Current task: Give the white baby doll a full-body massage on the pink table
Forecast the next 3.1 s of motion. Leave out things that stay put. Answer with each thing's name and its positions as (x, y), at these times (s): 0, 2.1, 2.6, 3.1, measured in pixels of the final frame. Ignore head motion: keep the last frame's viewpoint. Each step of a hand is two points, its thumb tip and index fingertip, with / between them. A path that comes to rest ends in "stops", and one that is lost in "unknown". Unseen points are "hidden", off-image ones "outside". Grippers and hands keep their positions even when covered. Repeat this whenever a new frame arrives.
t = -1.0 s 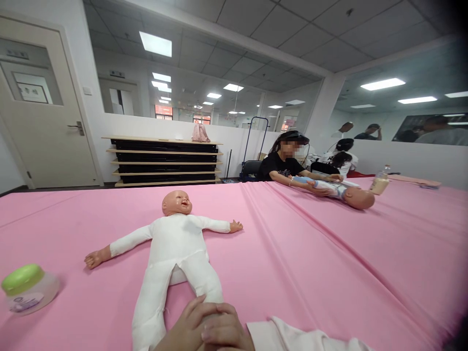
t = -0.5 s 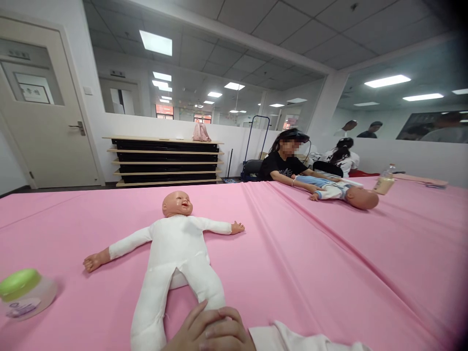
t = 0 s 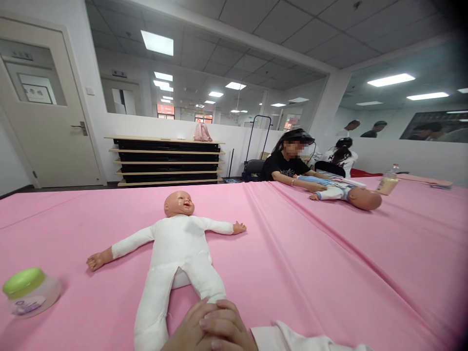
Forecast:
left hand: (227, 333)/(232, 328) (227, 340)/(223, 330) outside (223, 342)/(220, 347)
right hand: outside/(206, 328) outside/(199, 342) outside/(201, 344) outside

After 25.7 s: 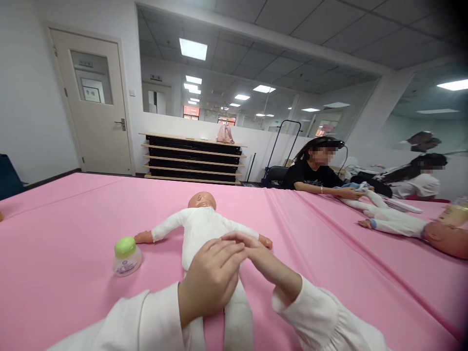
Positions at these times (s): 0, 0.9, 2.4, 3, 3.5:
left hand: (235, 265)/(250, 252) (217, 244)/(224, 241) (215, 268)/(217, 271) (221, 281)/(236, 279) (211, 258)/(223, 257)
right hand: (228, 248)/(222, 243) (199, 221)/(193, 214) (225, 235)/(217, 235) (189, 237)/(178, 239) (201, 221)/(192, 217)

